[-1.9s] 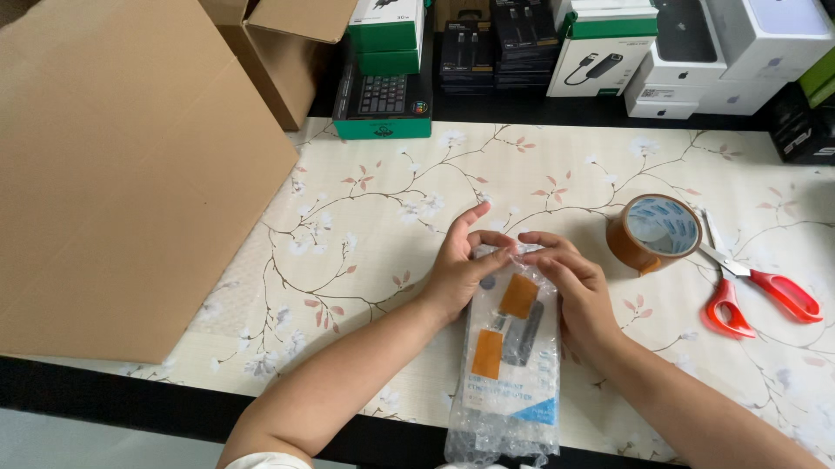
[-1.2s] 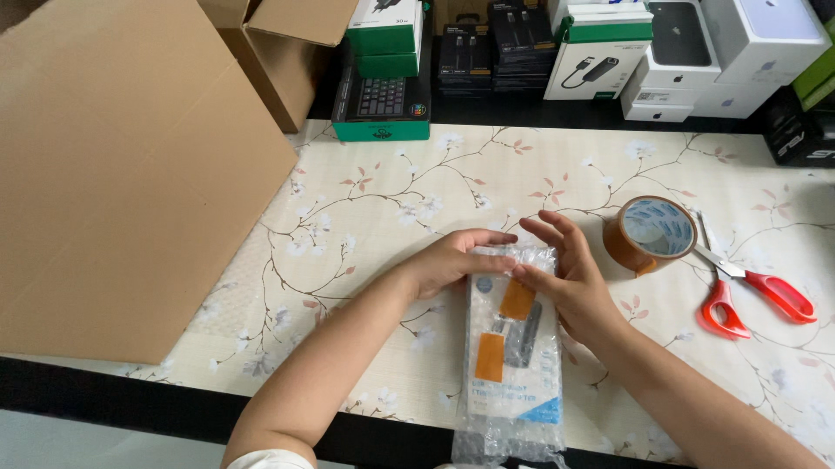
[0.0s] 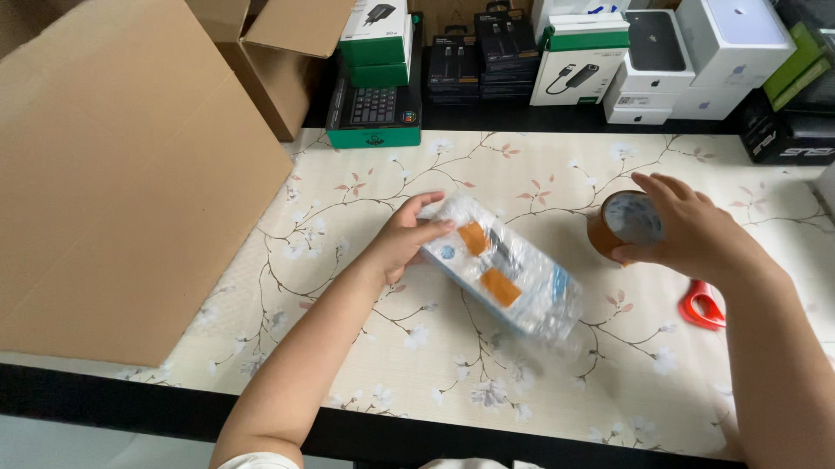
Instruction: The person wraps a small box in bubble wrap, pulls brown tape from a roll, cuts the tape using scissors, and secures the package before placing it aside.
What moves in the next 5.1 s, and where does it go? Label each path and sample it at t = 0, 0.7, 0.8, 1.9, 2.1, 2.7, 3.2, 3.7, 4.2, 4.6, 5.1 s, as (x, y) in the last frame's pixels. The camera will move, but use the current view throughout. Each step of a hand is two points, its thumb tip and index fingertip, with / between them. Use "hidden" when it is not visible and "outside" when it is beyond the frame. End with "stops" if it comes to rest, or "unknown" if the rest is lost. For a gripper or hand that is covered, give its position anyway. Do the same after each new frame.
bubble-wrapped small box: (500, 270) (517, 253) (516, 252) (580, 355) (583, 361) stops
brown tape roll: (626, 224) (649, 192) (650, 193) (627, 199) (598, 211) (570, 246) (555, 233) (483, 235) (433, 233) (440, 229) (431, 229)
red-handled scissors: (706, 294) (706, 294) (706, 294) (706, 294) (706, 294) (706, 294) (706, 294) (706, 294) (706, 294) (711, 272) (707, 268)
left hand: (454, 229)/(451, 204) (461, 240)/(454, 208) (461, 239)/(452, 208) (551, 286)/(545, 261) (564, 291)/(545, 234) (543, 249)/(533, 243) (509, 205)/(501, 211) (463, 164)/(463, 169) (438, 182)/(441, 182) (422, 182)/(446, 178) (430, 181)/(446, 172)
right hand: (616, 261)/(632, 186) (599, 206)/(625, 226) (599, 212)/(613, 253) (629, 214)/(631, 203) (609, 214)/(610, 220) (565, 252)/(565, 238) (566, 244)/(561, 233) (541, 228)/(533, 217) (707, 253)/(743, 264) (696, 295)/(757, 284) (683, 279)/(760, 275)

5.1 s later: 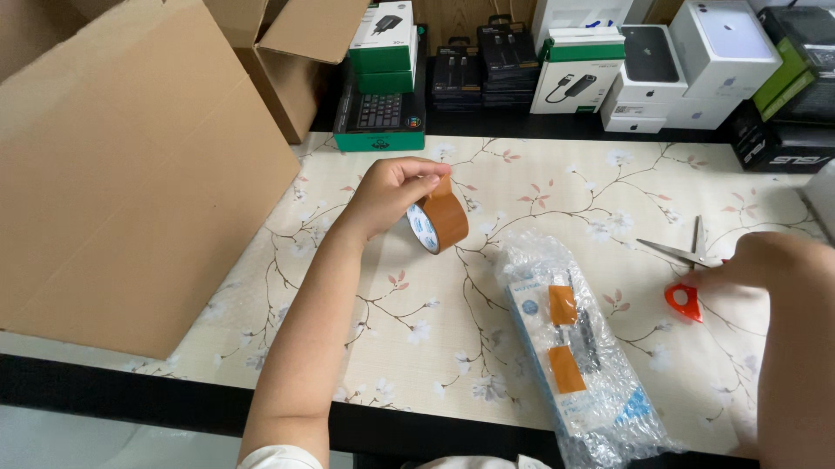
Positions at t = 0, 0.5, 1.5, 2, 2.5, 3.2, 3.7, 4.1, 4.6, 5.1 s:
brown tape roll: (437, 221) (482, 253) (482, 260) (484, 260) (480, 259) (459, 238) (462, 246) stops
red-handled scissors: (701, 268) (709, 265) (709, 265) (709, 265) (709, 265) (696, 271) (682, 268) (689, 235) (546, 222) (528, 223)
left hand: (435, 179)/(451, 171) (480, 223)/(496, 207) (497, 211)/(472, 232) (486, 211)/(479, 214) (477, 207)/(472, 215) (466, 202)/(461, 209) (467, 205)/(455, 212) (472, 210)/(456, 216) stops
right hand: (678, 280)/(753, 278) (484, 245)/(476, 209) (475, 241)/(473, 230) (486, 241)/(487, 211) (558, 207)/(511, 178) (693, 307)/(733, 303) (676, 303)/(716, 311) (684, 259)/(728, 268) (579, 248)/(567, 209) (560, 246)/(543, 210)

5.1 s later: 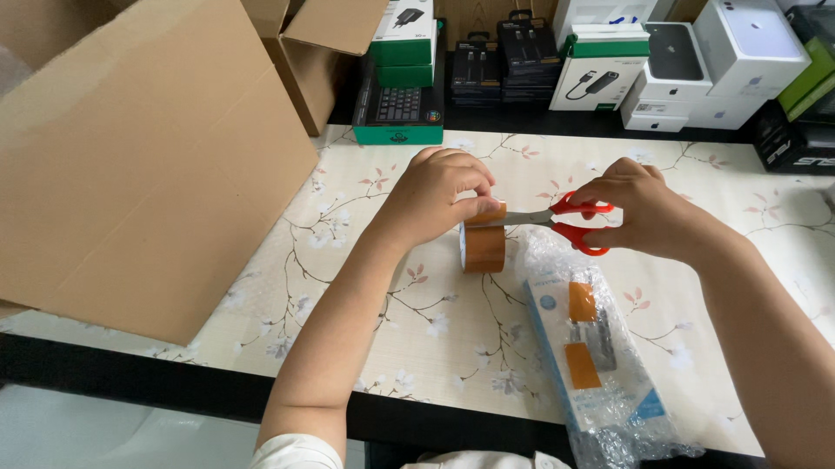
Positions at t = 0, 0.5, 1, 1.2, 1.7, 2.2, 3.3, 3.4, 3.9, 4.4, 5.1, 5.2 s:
bubble-wrapped small box: (596, 353) (596, 353) (596, 353) (596, 353) (596, 353) (596, 353) (538, 336) (538, 338) (533, 344) (531, 360) (535, 367) (534, 367)
brown tape roll: (483, 245) (483, 243) (494, 238) (507, 217) (436, 182) (433, 188) stops
red-handled scissors: (553, 219) (558, 218) (560, 219) (574, 224) (669, 197) (667, 213) stops
cut strip of brown tape: hidden (498, 183) (480, 192) (480, 172) (488, 200) (520, 216) (515, 244) (517, 248) (508, 245) (525, 269) (541, 320) (541, 321)
left hand: (499, 205)/(486, 207) (499, 192)/(485, 197) (469, 178)/(496, 262) (472, 162)/(519, 224) (488, 186)/(463, 222) (513, 198)/(504, 254) (508, 228)/(540, 240) (514, 231)/(545, 246) (488, 237)/(509, 225) (511, 259)/(539, 286) (531, 308)/(553, 305) (535, 312)/(553, 306)
right hand: (582, 243)/(565, 206) (592, 238)/(576, 208) (579, 252)/(575, 208) (591, 258)/(592, 230) (657, 227)/(691, 212) (671, 247)/(693, 239) (553, 260)/(561, 244) (555, 259)/(564, 248) (551, 287)/(554, 273) (550, 310)/(560, 283) (567, 322)/(547, 291) (559, 326)/(543, 294)

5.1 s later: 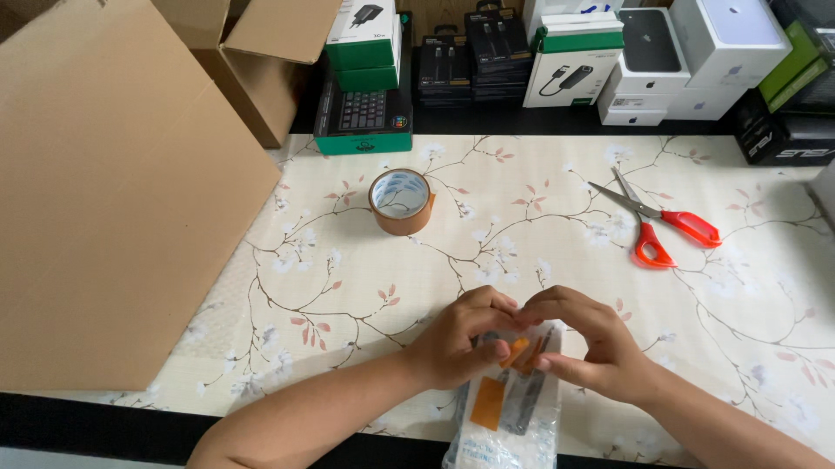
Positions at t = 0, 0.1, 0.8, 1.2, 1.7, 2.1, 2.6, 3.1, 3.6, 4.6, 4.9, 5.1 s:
bubble-wrapped small box: (509, 404) (508, 404) (506, 406) (504, 406) (501, 406) (499, 406) (498, 408) (502, 408) (501, 407) (480, 397) (492, 290) (474, 218)
cut strip of brown tape: (514, 352) (514, 353) (519, 363) (516, 359) (512, 359) (509, 360) (504, 361) (513, 357) (505, 360) (470, 351) (447, 265) (438, 232)
left hand: (500, 346)/(529, 329) (504, 350)/(529, 330) (497, 416)/(524, 328) (491, 373)/(524, 331) (485, 336)/(523, 331) (499, 331)/(518, 337) (515, 342)/(518, 334) (510, 337)/(515, 332) (508, 332)/(520, 311) (489, 328)/(495, 267) (469, 265)/(444, 234) (439, 207)/(419, 201)
right hand: (539, 358)/(519, 320) (532, 361)/(514, 324) (550, 380)/(577, 381) (535, 376)/(550, 372) (515, 376)/(536, 379) (510, 385)/(504, 366) (515, 388)/(497, 365) (501, 422)/(488, 390) (521, 396)/(501, 372) (527, 396)/(501, 365) (591, 260)/(577, 245) (643, 242)/(592, 214)

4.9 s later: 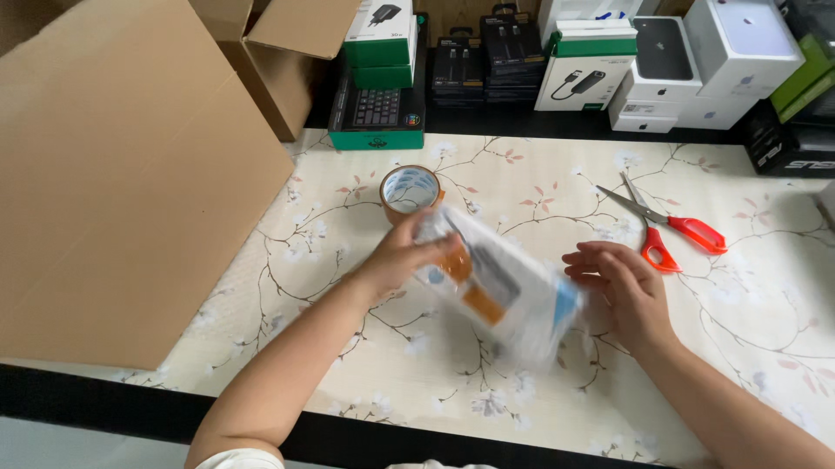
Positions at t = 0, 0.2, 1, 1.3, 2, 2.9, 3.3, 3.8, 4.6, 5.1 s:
bubble-wrapped small box: (496, 283) (485, 214) (581, 329) (565, 327) (570, 320) (611, 325) (608, 345) (586, 322) (580, 308) (505, 336)
cut strip of brown tape: (453, 259) (445, 226) hidden hidden hidden hidden hidden hidden hidden hidden
left hand: (475, 258)/(450, 230) (448, 201)/(428, 196) (529, 296)/(537, 251) (517, 290)/(512, 243) (534, 302)/(528, 247) (564, 271)/(568, 260) (542, 248)/(534, 236) (556, 273)/(551, 258) (543, 242)/(523, 199) (533, 228)/(531, 214)
right hand: (594, 261)/(581, 247) (646, 245)/(597, 216) (592, 299)/(600, 238) (551, 323)/(555, 267) (546, 303)/(559, 261) (589, 256)/(623, 207) (579, 265)/(646, 249) (599, 261)/(604, 199) (599, 265)/(577, 244) (553, 254)/(556, 251)

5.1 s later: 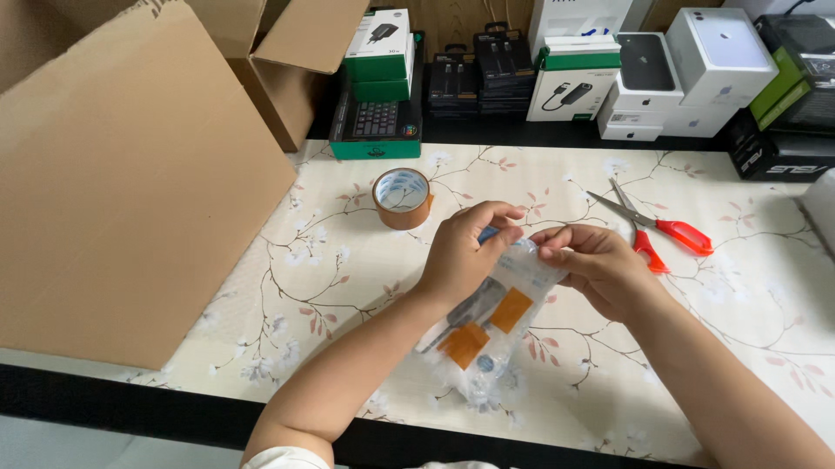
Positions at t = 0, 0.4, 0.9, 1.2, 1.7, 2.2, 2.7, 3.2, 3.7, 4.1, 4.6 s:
bubble-wrapped small box: (489, 315) (474, 333) (482, 344) stops
brown tape roll: (402, 198) (402, 198) (400, 195) (461, 201) (513, 237) (544, 288) (571, 317) (586, 352) (581, 328) (580, 315) (580, 313)
left hand: (523, 228)/(522, 214) (510, 257)/(509, 232) (428, 219)/(415, 178) (479, 221)/(470, 179) (544, 273)/(542, 198) (539, 314)/(539, 197) (598, 307)/(587, 252) (621, 311)/(579, 315) (615, 291)/(597, 296) (600, 272)/(594, 266) (594, 267)/(590, 263)
right hand: (545, 254)/(547, 251) (523, 279)/(521, 257) (529, 271)/(523, 248) (531, 247)/(536, 221) (557, 231)/(556, 228) (619, 223)/(607, 228) (583, 268)/(572, 264) (618, 293)/(601, 287) (644, 221)/(610, 206) (652, 256)/(685, 242) (662, 250)/(686, 255)

